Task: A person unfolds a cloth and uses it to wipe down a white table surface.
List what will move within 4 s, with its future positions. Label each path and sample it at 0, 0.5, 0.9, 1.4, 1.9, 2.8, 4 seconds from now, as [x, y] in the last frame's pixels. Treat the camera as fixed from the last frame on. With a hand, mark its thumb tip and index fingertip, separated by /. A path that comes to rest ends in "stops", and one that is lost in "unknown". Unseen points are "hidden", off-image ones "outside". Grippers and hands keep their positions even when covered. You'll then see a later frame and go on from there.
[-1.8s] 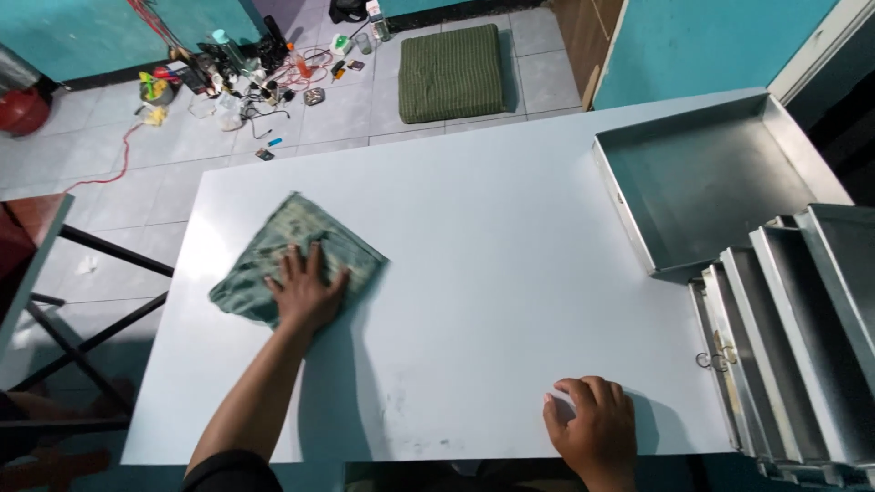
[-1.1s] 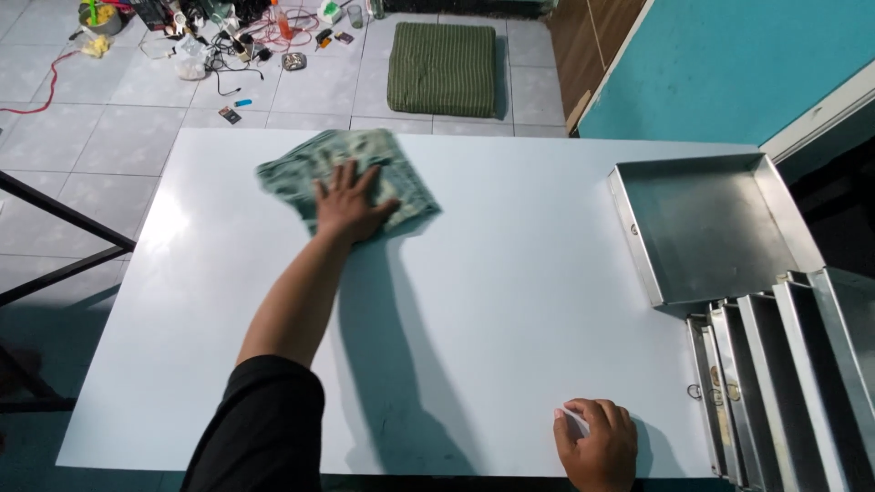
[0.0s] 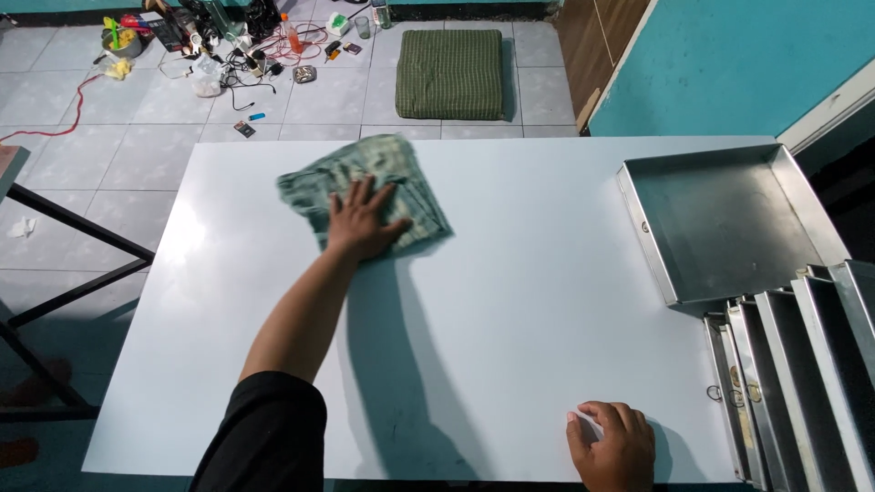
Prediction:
green checked cloth: [366, 200] [270, 297] [380, 277] [307, 207] [353, 313] [194, 260] [318, 245]
left hand: [410, 222]/[391, 182] [324, 314]/[294, 276] [417, 316]/[412, 264] [356, 218]/[331, 187] [407, 342]/[381, 292] [242, 232]/[196, 229] [360, 272]/[348, 225]

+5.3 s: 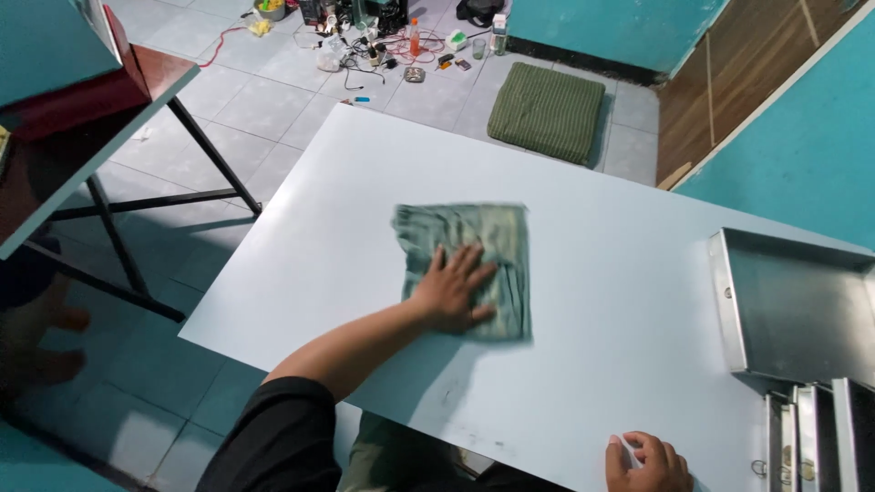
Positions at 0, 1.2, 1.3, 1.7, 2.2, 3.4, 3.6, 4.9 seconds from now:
green checked cloth: [466, 269] [465, 289] [458, 288] [275, 270] [274, 316] [274, 314] [317, 333] [350, 321]
left hand: [498, 308]/[498, 262] [501, 330]/[493, 279] [489, 329]/[482, 279] [318, 281]/[289, 252] [329, 333]/[294, 301] [320, 333]/[283, 306] [365, 362]/[332, 328] [405, 342]/[375, 304]

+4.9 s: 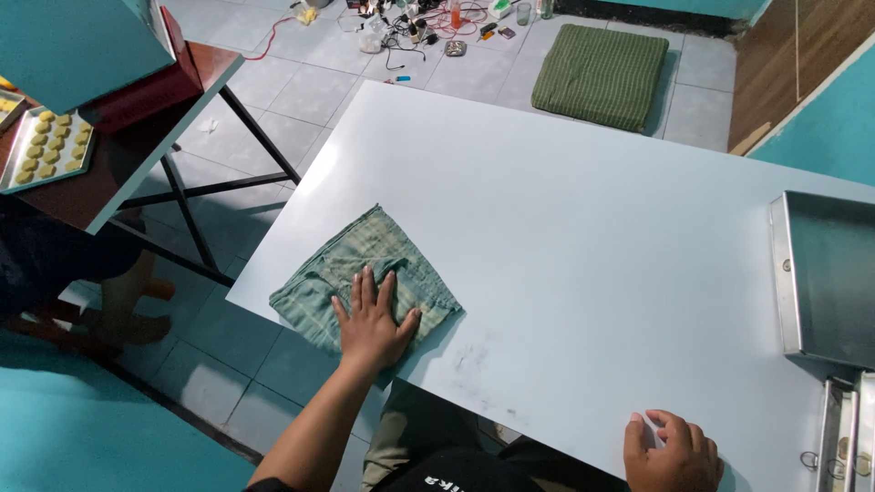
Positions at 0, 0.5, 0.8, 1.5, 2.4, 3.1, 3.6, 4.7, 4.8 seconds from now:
green checked cloth: [366, 288] [405, 236] [493, 262] [497, 317] [494, 344] [302, 256] [428, 306] [315, 265] [357, 276]
left hand: [417, 309]/[391, 273] [457, 241]/[426, 212] [542, 288]/[520, 242] [528, 366]/[530, 310] [537, 404]/[529, 336] [328, 263]/[293, 240] [468, 350]/[453, 287] [367, 288]/[336, 248] [403, 305]/[375, 260]

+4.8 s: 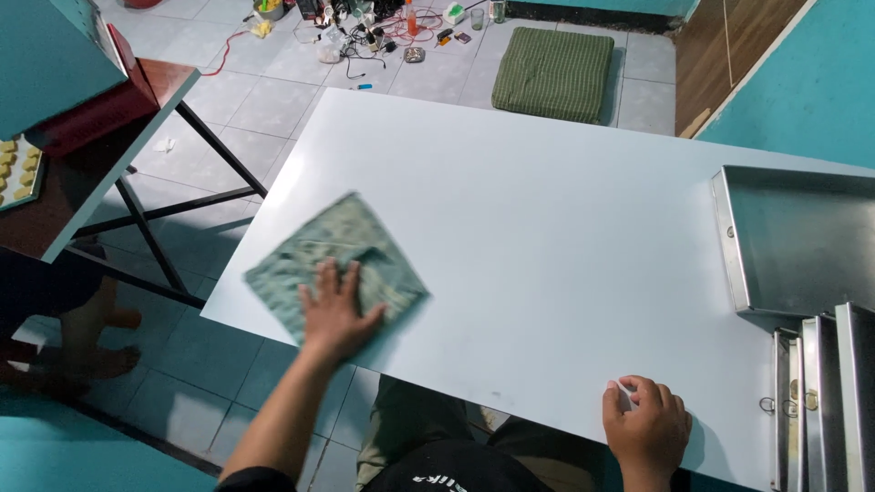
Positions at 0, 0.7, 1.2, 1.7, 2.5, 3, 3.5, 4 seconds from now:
green checked cloth: [338, 277] [395, 293] [435, 301] [530, 338] [578, 340] [611, 358] [601, 308] [606, 312]
left hand: [386, 302]/[354, 260] [425, 327]/[403, 280] [481, 346]/[454, 288] [549, 415]/[557, 346] [453, 350]/[441, 302] stops
right hand: [615, 388]/[624, 386] [614, 388]/[623, 386] [610, 387]/[620, 386] [611, 389]/[620, 389] [523, 357]/[552, 312] [539, 363]/[584, 321] [546, 322]/[573, 280] [550, 323]/[581, 281]

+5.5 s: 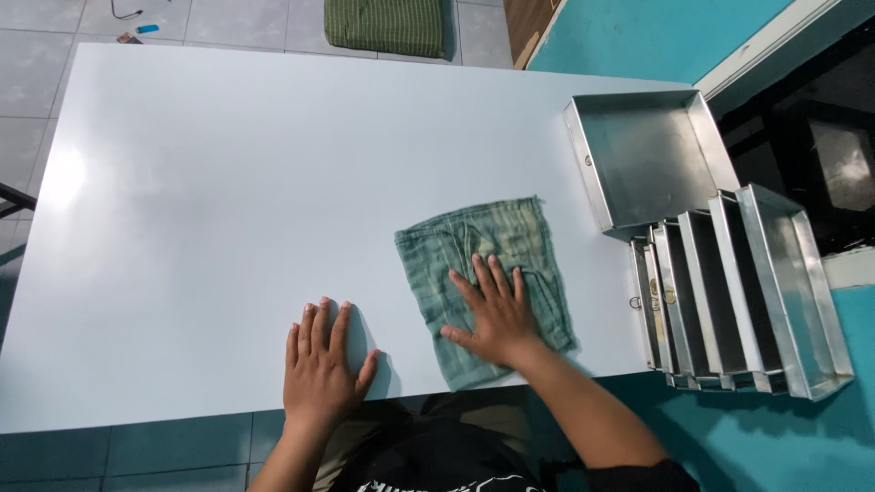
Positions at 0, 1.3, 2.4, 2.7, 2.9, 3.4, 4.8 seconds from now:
green checked cloth: [485, 288] [373, 146] [410, 176] [350, 260] [403, 295] [487, 220] [434, 321]
left hand: [376, 353]/[344, 306] [374, 349]/[346, 302] [380, 358]/[337, 305] [371, 357]/[317, 317] [370, 354]/[318, 311] [370, 353]/[324, 313] [371, 351]/[337, 311]
right hand: [443, 330]/[453, 272] [334, 193]/[334, 137] [361, 210]/[373, 157] [325, 342]/[306, 275] [387, 367]/[363, 308] [434, 248]/[454, 194] [386, 382]/[388, 314]

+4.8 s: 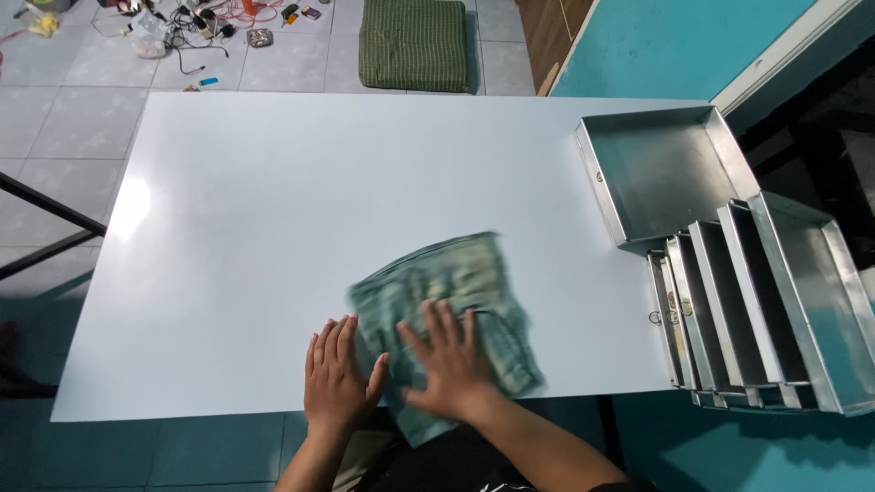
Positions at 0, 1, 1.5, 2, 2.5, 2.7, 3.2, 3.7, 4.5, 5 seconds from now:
green checked cloth: [446, 332] [447, 322] [437, 325] [441, 322] [279, 307] [329, 311] [378, 332] [203, 307] [327, 276] [346, 276]
left hand: [384, 357]/[354, 319] [389, 356]/[362, 322] [392, 358]/[364, 321] [492, 366]/[478, 309] [335, 329]/[302, 281] [397, 340]/[360, 284] [413, 371]/[374, 303] [261, 302]/[189, 280] [371, 303]/[335, 251] [398, 305]/[356, 252]
right hand: [399, 390]/[400, 322] [398, 377]/[404, 310] [498, 339]/[503, 349] [539, 342]/[550, 361] [533, 346]/[546, 363] [524, 350]/[533, 364] [547, 340]/[548, 355] [539, 342]/[544, 358] [540, 343]/[546, 358] [532, 344]/[539, 358]

